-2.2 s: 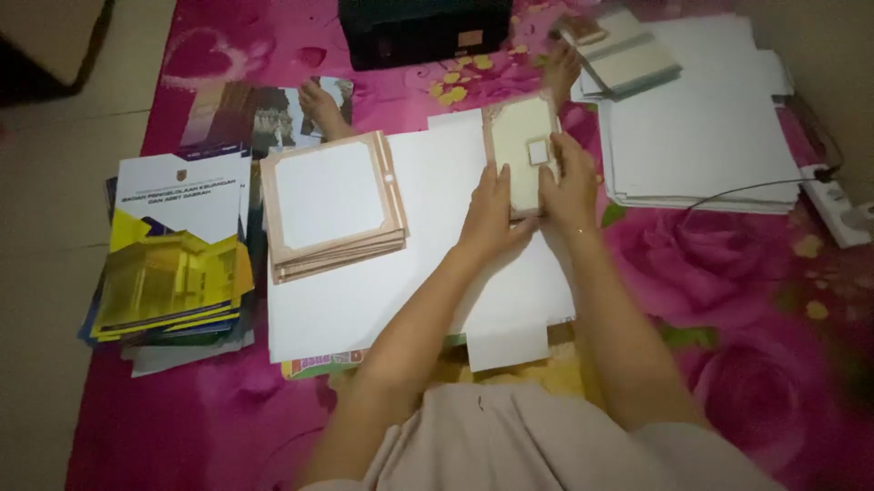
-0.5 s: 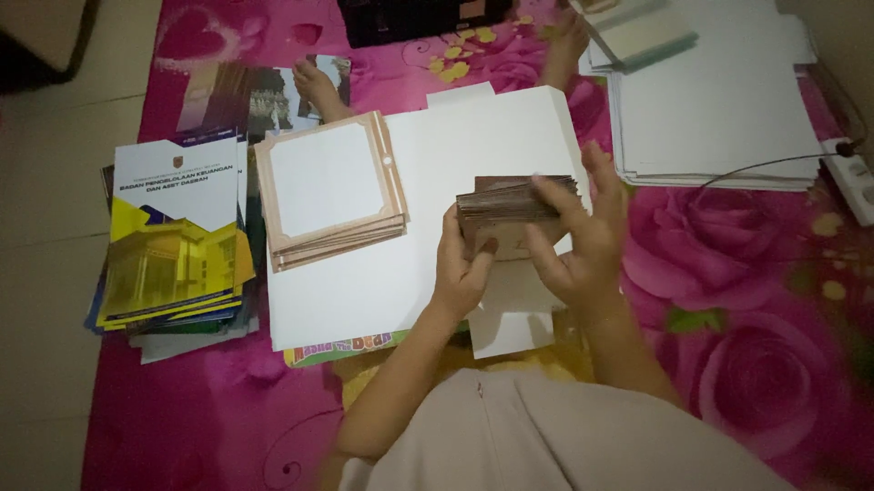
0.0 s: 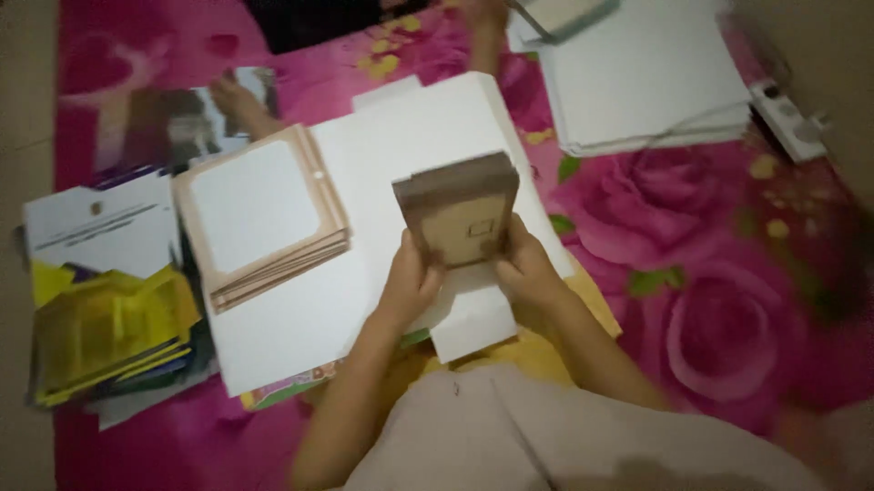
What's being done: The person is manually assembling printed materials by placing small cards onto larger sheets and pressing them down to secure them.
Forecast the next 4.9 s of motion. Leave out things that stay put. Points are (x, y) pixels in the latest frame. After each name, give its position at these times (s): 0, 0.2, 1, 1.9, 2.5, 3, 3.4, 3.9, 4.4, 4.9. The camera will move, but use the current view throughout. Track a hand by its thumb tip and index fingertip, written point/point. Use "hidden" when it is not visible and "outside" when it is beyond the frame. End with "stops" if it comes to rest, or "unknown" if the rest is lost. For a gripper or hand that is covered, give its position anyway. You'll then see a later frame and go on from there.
stack of folded cream and brown cards: (460, 213) (504, 179) (539, 190) (621, 268) stops
brown-bordered invitation card: (257, 209) (257, 209) (257, 209) (294, 227) (362, 284) (374, 322) (363, 314) (367, 314) (372, 314) (367, 324)
left hand: (430, 264)/(434, 232) (476, 232)/(469, 206) (554, 208)/(532, 177) (377, 258)/(340, 220) (363, 252)/(353, 223) (421, 263)/(409, 248) (430, 266)/(422, 236) (439, 280)/(431, 247) (436, 281)/(430, 248) (431, 268)/(428, 249)
right hand: (500, 268)/(484, 220) (529, 236)/(541, 196) (555, 217)/(570, 213) (395, 228)/(420, 196) (501, 275)/(513, 255) (498, 286)/(498, 253) (453, 299)/(447, 266) (448, 280)/(447, 246) (444, 276)/(445, 242) (439, 261)/(437, 228)

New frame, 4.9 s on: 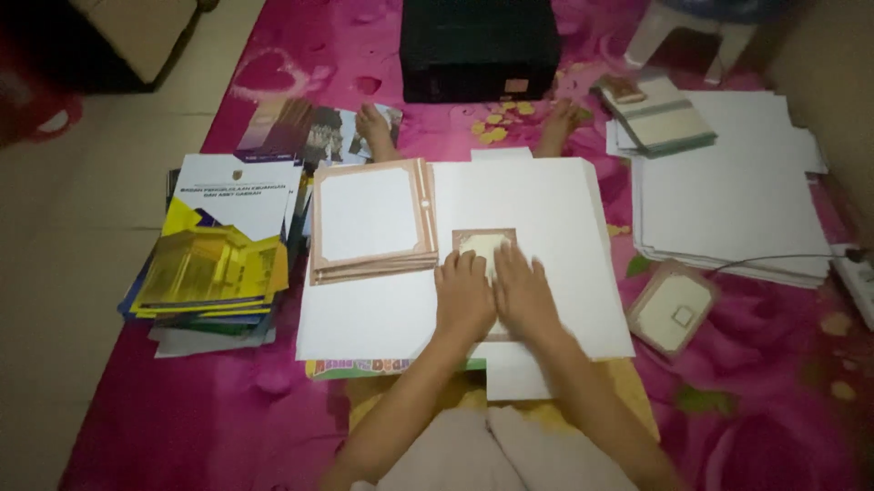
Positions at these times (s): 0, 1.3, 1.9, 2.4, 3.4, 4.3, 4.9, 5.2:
left hand: (488, 284)/(486, 267) (486, 277)/(480, 251) stops
right hand: (495, 279)/(497, 250) (495, 274)/(498, 248) (496, 262)/(498, 236) (495, 268)/(496, 242) (497, 297)/(497, 268) (496, 283)/(497, 257) (499, 290)/(499, 262) (498, 257)/(499, 232)

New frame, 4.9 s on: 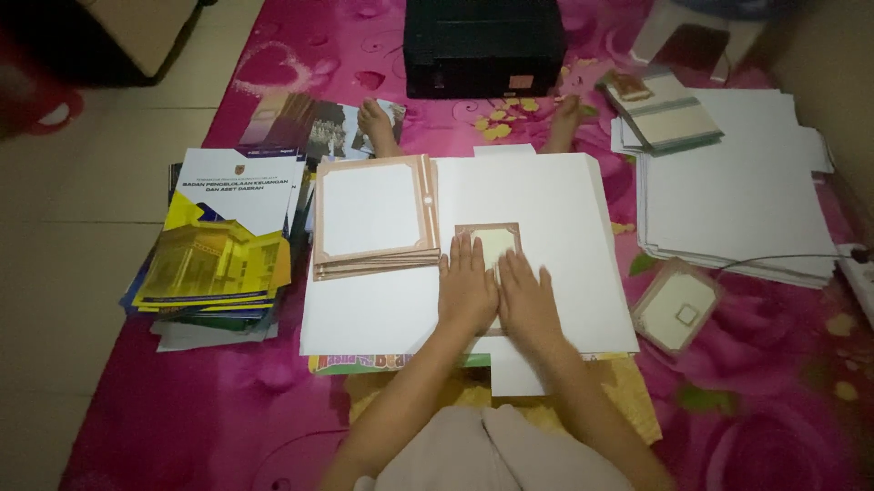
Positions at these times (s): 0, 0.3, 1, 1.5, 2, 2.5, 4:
left hand: (490, 270)/(477, 241) (489, 270)/(479, 241) (492, 271)/(478, 242) (492, 270)/(479, 240) (495, 264)/(475, 234) (499, 264)/(479, 235) (497, 252)/(475, 225)
right hand: (500, 285)/(499, 258) (498, 252)/(499, 228) (504, 284)/(503, 256) (502, 264)/(503, 239) (504, 284)/(504, 259) stops

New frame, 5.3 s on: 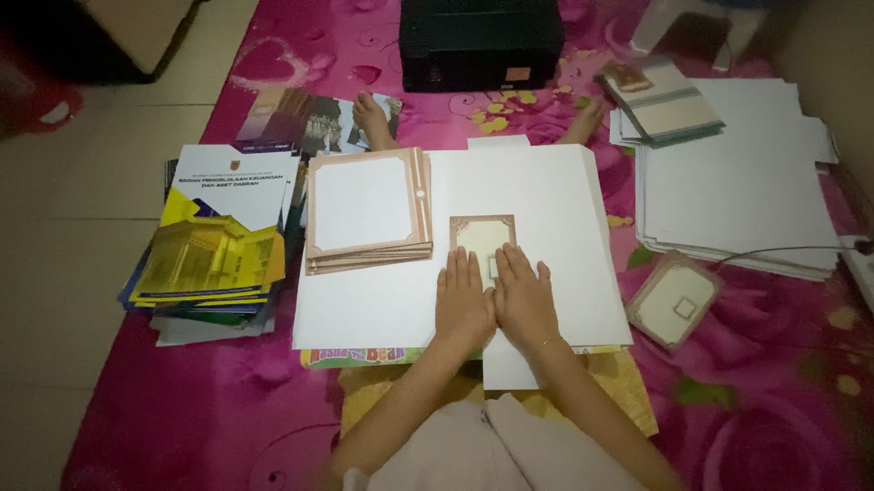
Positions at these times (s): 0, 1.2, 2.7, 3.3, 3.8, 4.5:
left hand: (491, 288)/(472, 256) (492, 266)/(475, 235) (493, 286)/(480, 252) (488, 265)/(472, 235) (492, 275)/(475, 243) (489, 248)/(471, 219)

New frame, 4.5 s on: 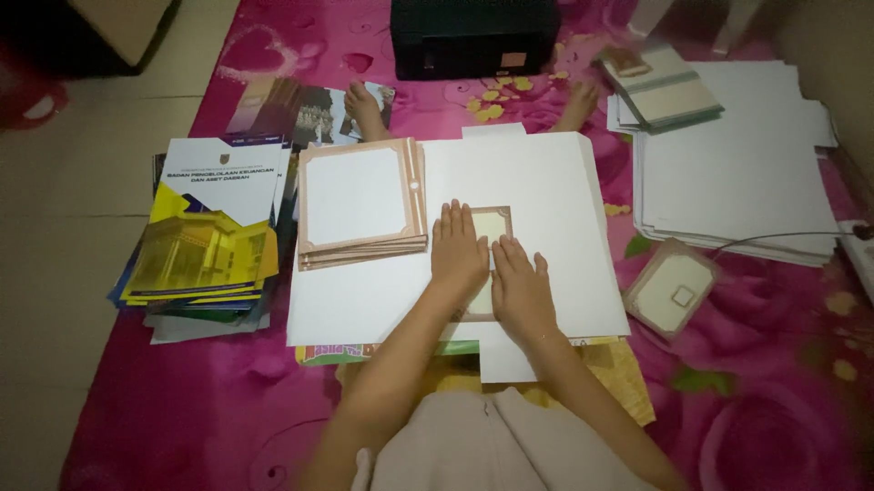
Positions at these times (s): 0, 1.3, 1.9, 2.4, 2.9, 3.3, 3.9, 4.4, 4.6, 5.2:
brown-bordered invitation card: (479, 263) (480, 259) (484, 258) (549, 175) stops
brown-bordered invitation card: (361, 195) (361, 195) (361, 195) (361, 195) (353, 194) (358, 203) (508, 282) (476, 275) stops
left hand: (483, 238)/(465, 209) (485, 288)/(469, 252) (490, 306)/(478, 267) (553, 208)/(545, 178) (374, 248)/(340, 210) (338, 263)/(340, 241) (454, 298)/(448, 271) (447, 272)/(439, 241) (464, 274)/(452, 243) (469, 288)/(458, 255)
right hand: (495, 270)/(494, 244) (496, 269)/(495, 242) (502, 270)/(499, 243) (572, 187)/(564, 167) (438, 248)/(430, 221) (413, 238)/(404, 237) (583, 314)/(583, 303) (488, 294)/(487, 271) (489, 294)/(492, 270) (483, 315)/(490, 286)

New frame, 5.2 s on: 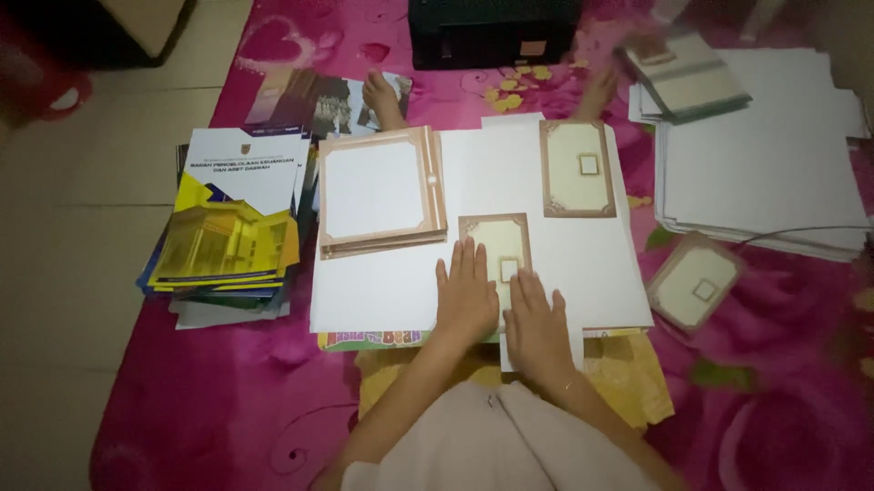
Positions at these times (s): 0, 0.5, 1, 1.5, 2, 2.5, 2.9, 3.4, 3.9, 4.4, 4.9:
right hand: (507, 309)/(513, 280) (507, 301)/(509, 272) (507, 289)/(511, 262) (509, 290)/(512, 263) (506, 281)/(510, 253) (508, 271)/(510, 243) (505, 249)/(509, 223) (502, 243)/(505, 219) (503, 244)/(505, 219) (506, 254)/(511, 229) (502, 265)/(507, 239)

